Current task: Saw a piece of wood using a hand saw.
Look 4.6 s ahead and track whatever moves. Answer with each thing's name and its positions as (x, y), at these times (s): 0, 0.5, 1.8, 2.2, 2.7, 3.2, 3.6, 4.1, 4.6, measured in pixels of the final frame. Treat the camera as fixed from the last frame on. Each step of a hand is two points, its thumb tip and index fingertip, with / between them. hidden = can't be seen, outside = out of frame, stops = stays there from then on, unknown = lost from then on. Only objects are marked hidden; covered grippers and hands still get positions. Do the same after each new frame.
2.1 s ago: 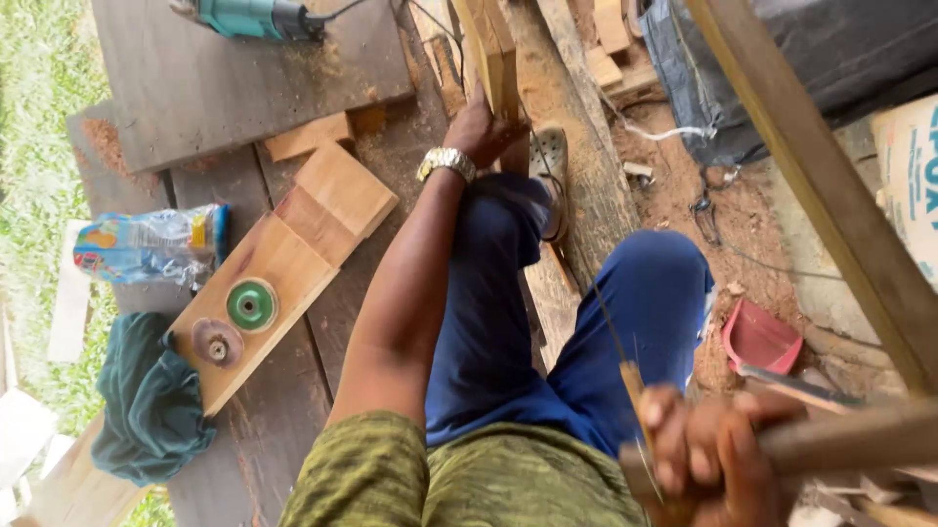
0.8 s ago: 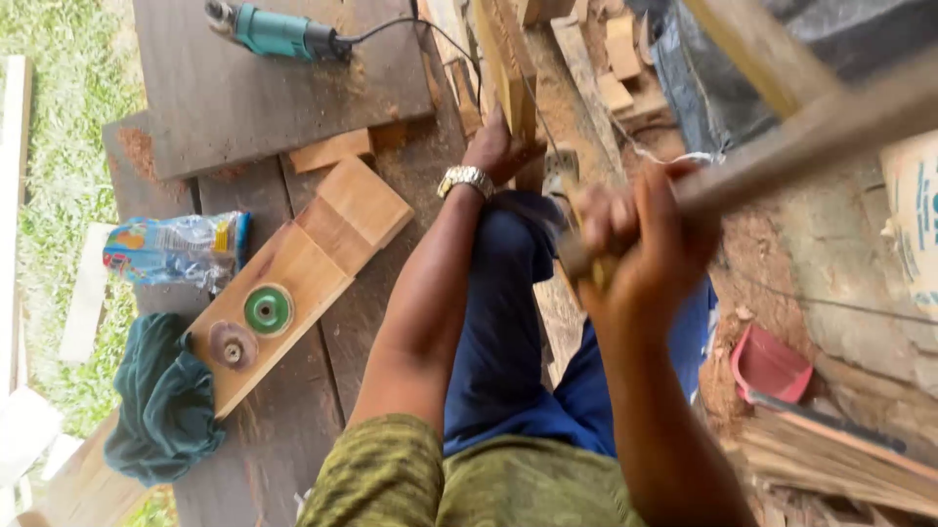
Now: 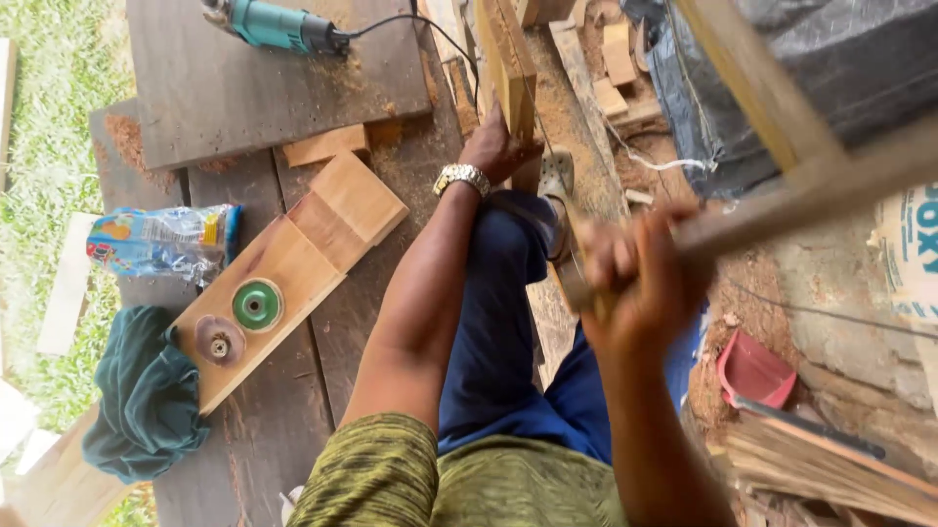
wooden frame bow saw: (762, 88) (739, 96) (795, 182) (739, 55) (771, 193) (801, 179) (737, 107) (791, 213) (752, 64)
left hand: (541, 142)/(491, 81) (543, 134)/(486, 69) (544, 137)/(489, 74) (538, 131)/(499, 77) (539, 138)/(491, 78) (537, 135)/(506, 99) (539, 135)/(508, 95) (545, 135)/(496, 77) (541, 139)/(487, 73)
right hand: (655, 227)/(663, 230) (645, 248)/(661, 246) (736, 451)/(736, 429) (624, 179)/(634, 178) (676, 394)/(686, 388) (682, 347)/(691, 347) (627, 240)/(641, 235) (706, 437)/(719, 421) (666, 243)/(674, 233)

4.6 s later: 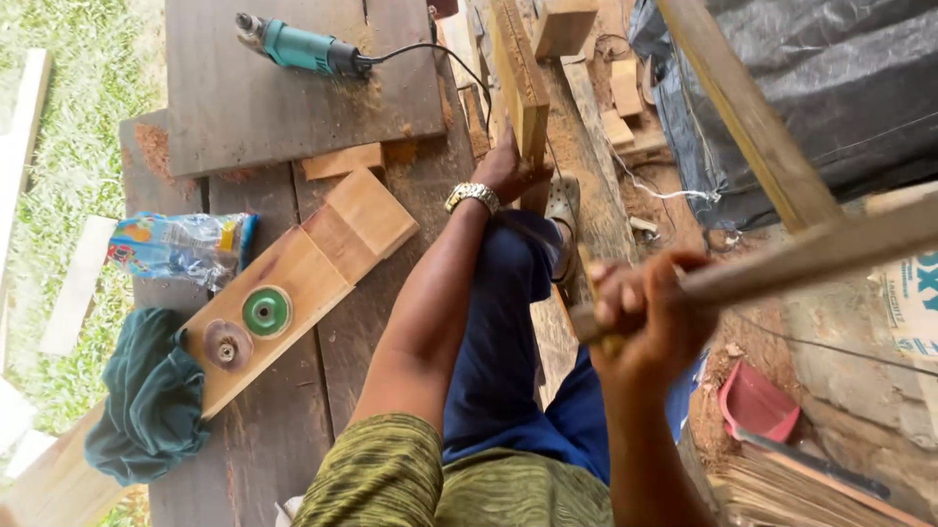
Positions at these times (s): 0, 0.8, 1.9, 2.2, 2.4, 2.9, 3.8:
wooden frame bow saw: (747, 117) outside (697, 38) (742, 129) (782, 174) (732, 64) (734, 140)
right hand: (668, 276)/(676, 267) (645, 109)/(664, 96) (643, 164)/(643, 175) (703, 271)/(704, 278) (786, 427)/(777, 430) (659, 170)/(659, 178) (677, 276)/(685, 273)

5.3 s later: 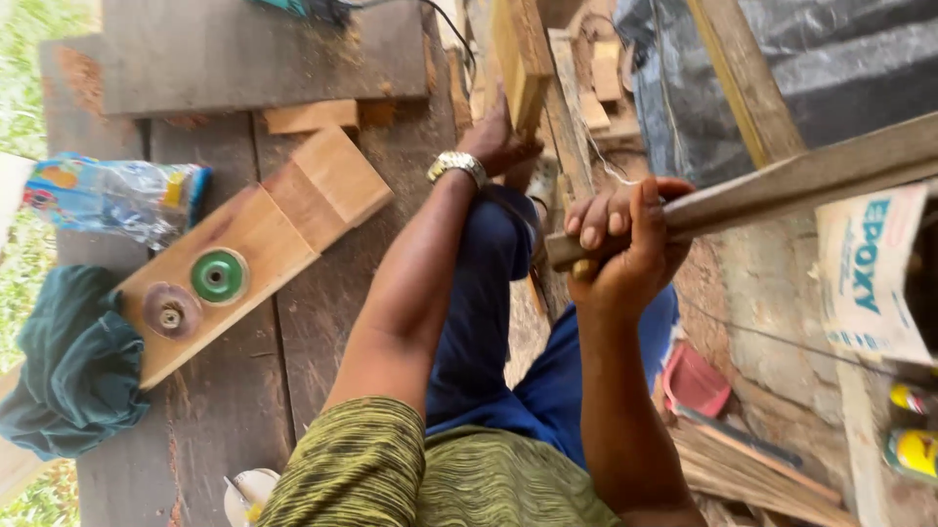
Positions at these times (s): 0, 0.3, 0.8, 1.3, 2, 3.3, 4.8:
wooden frame bow saw: (744, 81) (765, 205) (743, 74) (751, 163) (759, 209) (759, 140) (763, 66)
right hand: (656, 204)/(651, 211) (702, 442)/(693, 439) (659, 204)/(658, 204) (658, 338)/(658, 346) (684, 428)/(693, 415) (676, 276)/(677, 274) (683, 197)/(679, 198)

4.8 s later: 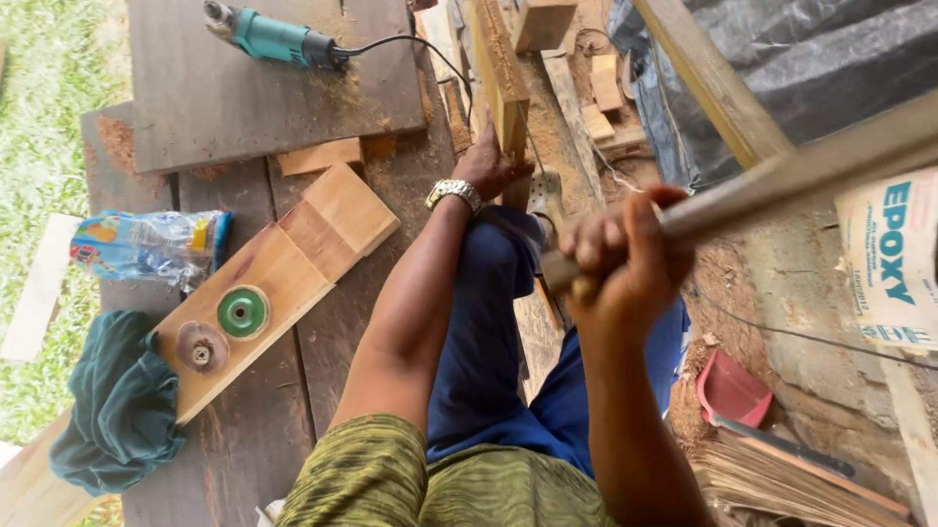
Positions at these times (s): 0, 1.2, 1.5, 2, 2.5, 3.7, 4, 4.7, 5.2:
wooden frame bow saw: (711, 81) (736, 184) (689, 70) (738, 198) (720, 161) (756, 95) (892, 94) (704, 99) (688, 127)
left hand: (532, 169)/(481, 103) (534, 163)/(482, 103) (531, 162)/(475, 101) (532, 164)/(480, 101) (531, 162)/(479, 101) (521, 168)/(500, 167) (525, 162)/(508, 144) (533, 156)/(505, 126) (545, 159)/(496, 115)
right hand: (654, 208)/(652, 208) (688, 404)/(690, 397) (618, 190)/(622, 194) (683, 411)/(691, 399) (661, 320)/(652, 331) (643, 230)/(659, 226) (757, 322)/(765, 316) (665, 211)/(674, 211) (702, 260)/(716, 237)

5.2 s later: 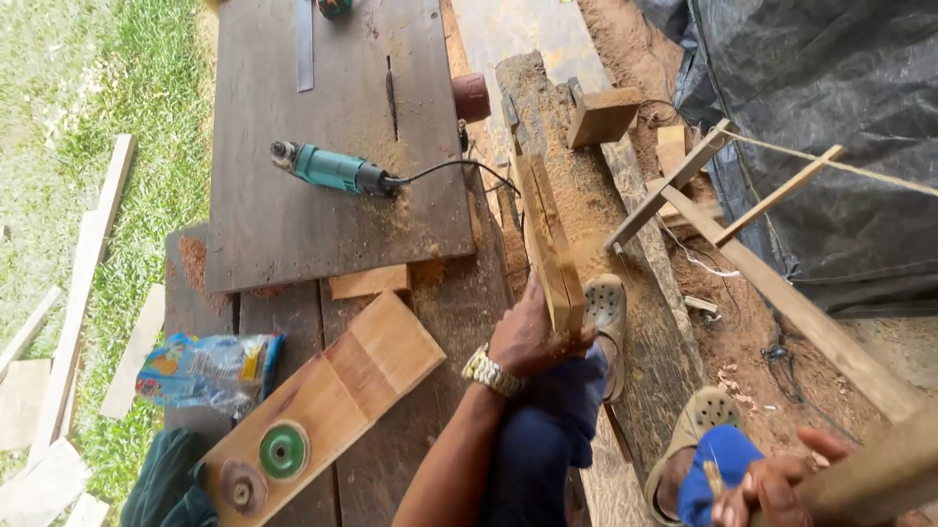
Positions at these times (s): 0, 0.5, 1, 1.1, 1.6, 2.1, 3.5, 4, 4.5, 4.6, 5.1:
wooden frame bow saw: (777, 290) (730, 307) (702, 354) (702, 363) (723, 392) (770, 405) outside outside outside outside outside
left hand: (597, 332)/(541, 265) (594, 336)/(544, 266) (480, 395)/(477, 365) (460, 456)/(456, 440) (428, 526)/(427, 508) (517, 522)/(474, 454) (525, 510)/(476, 445) stops
right hand: (808, 470)/(826, 440) (738, 510)/(741, 515) (709, 512)/(732, 470) (699, 506)/(726, 472) (712, 503)/(727, 521) (715, 498)/(723, 517) outside outside outside outside outside

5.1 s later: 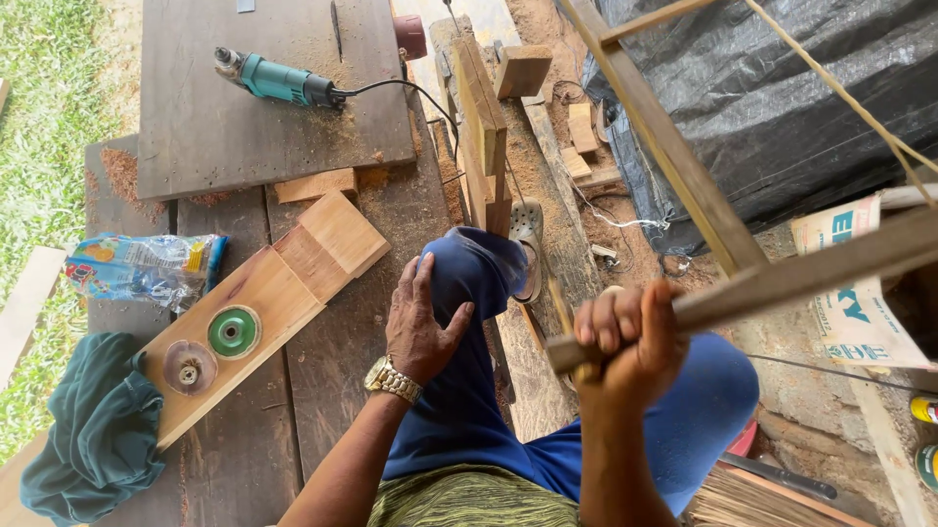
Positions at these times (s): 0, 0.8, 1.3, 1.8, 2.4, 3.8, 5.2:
wooden frame bow saw: (674, 154) (651, 109) (674, 198) (655, 181) (656, 160) (655, 173) (684, 231)
left hand: (469, 309)/(426, 254) (482, 110)/(475, 79) (480, 110)/(470, 75) (485, 109)/(482, 83) (498, 128)/(477, 123) (487, 138)/(479, 85) (479, 156)/(472, 84)
right hand: (666, 292)/(651, 310) (612, 218)/(663, 183) (654, 366)/(692, 325) (627, 331)/(650, 308) (619, 268)/(639, 248) (612, 314)/(614, 327) (666, 434)/(684, 418)

